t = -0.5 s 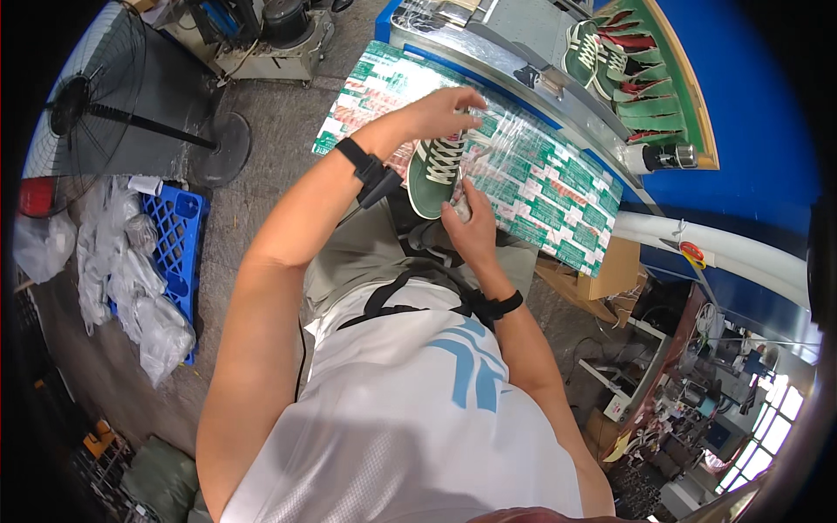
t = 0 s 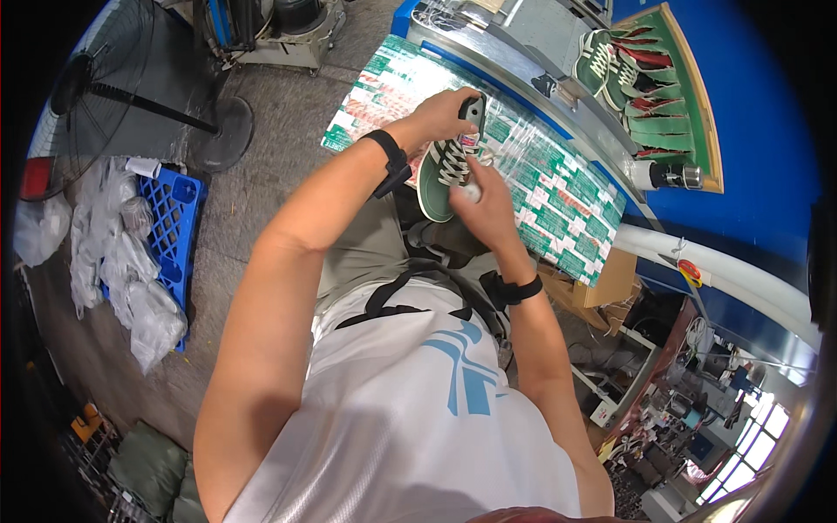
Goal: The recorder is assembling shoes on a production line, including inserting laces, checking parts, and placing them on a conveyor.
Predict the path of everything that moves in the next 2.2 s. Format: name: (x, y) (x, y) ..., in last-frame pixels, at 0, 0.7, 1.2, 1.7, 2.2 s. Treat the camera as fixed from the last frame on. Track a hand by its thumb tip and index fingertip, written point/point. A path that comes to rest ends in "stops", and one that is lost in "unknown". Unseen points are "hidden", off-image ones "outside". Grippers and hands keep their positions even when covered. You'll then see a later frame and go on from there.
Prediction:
small white-handled tool: (471, 191) (431, 223) (473, 194) (482, 260) (476, 216)
right hand: (448, 190)/(467, 158) (416, 234)/(430, 186) (460, 193)/(483, 156) (465, 258)/(487, 215) (463, 216)/(482, 177)

